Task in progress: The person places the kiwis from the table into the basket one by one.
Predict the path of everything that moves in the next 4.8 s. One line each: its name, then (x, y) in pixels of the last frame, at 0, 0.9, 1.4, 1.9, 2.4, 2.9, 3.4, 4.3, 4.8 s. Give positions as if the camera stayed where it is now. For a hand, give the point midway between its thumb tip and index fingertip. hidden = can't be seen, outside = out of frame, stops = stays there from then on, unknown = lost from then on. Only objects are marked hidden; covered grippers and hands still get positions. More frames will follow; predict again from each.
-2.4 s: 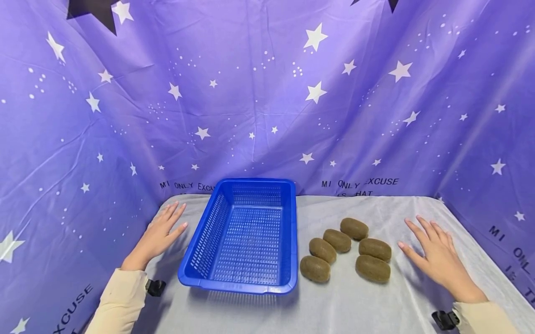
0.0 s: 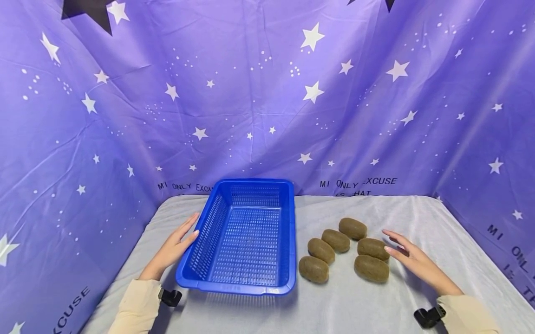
brown kiwi: (374, 249) (374, 249) (374, 249) (374, 248) (375, 248) (377, 246) (373, 241) (362, 235) (349, 233)
right hand: (391, 241) (383, 242) (380, 244) (381, 247) (382, 248) (384, 245) (380, 239) (369, 233) (356, 230)

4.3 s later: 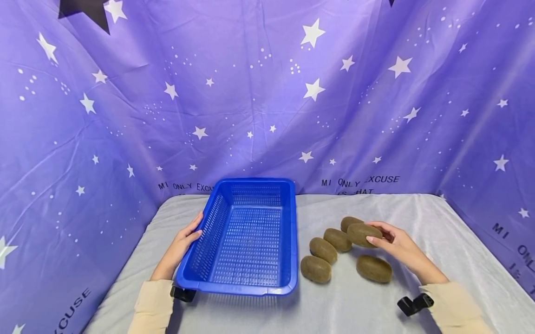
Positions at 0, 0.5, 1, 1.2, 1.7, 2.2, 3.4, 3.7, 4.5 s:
brown kiwi: (364, 235) (352, 233) (338, 231) (333, 230) (319, 231) (310, 229) (278, 224) (276, 224) (278, 234)
right hand: (372, 233) (358, 229) (345, 228) (338, 227) (326, 228) (315, 226) (281, 221) (279, 222) (277, 230)

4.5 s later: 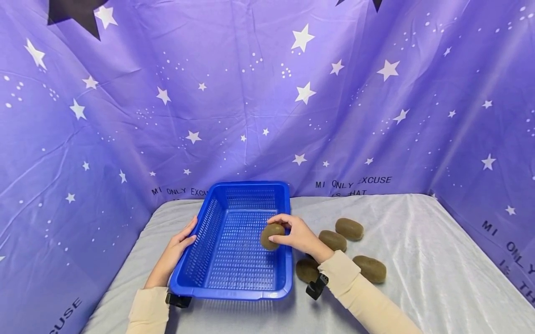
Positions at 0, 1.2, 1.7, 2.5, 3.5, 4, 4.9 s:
brown kiwi: (273, 237) (241, 267) stops
right hand: (272, 232) (307, 232) (327, 238) (357, 250) (369, 260) (368, 264) (365, 260)

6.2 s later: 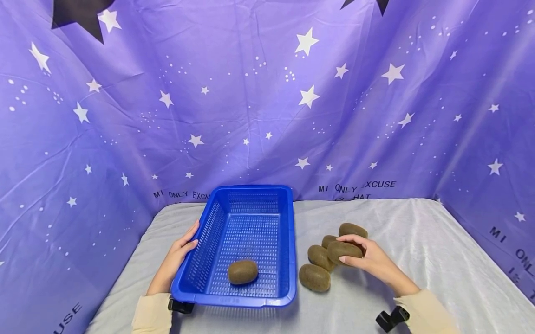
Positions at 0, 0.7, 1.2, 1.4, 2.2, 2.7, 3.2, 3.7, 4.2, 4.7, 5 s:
brown kiwi: (344, 253) (333, 247) (319, 239) (314, 236) (291, 232) (280, 232) (276, 233) (275, 235) (248, 255) stops
right hand: (344, 250) (332, 244) (317, 237) (312, 234) (288, 230) (276, 230) (273, 232) (272, 234) (277, 233) (288, 233) (295, 234)

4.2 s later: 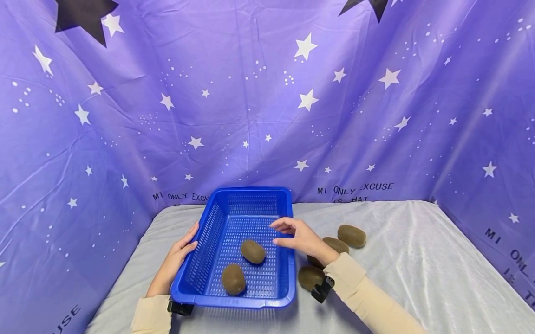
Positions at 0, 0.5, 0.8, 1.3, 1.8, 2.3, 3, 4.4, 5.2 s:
right hand: (276, 234) (287, 234) (295, 235) (311, 238) (324, 239) (336, 241) (341, 244) stops

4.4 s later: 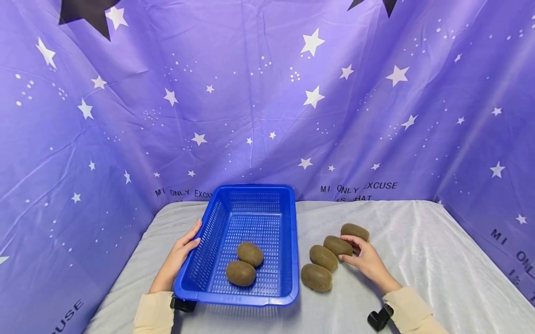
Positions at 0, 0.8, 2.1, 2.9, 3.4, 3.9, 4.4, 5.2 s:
brown kiwi: (338, 247) (338, 246) (330, 234) (313, 229) (296, 230) (287, 234) (279, 237) (276, 244)
right hand: (344, 248) (345, 247) (337, 234) (319, 229) (303, 230) (293, 234) (284, 237) (280, 242)

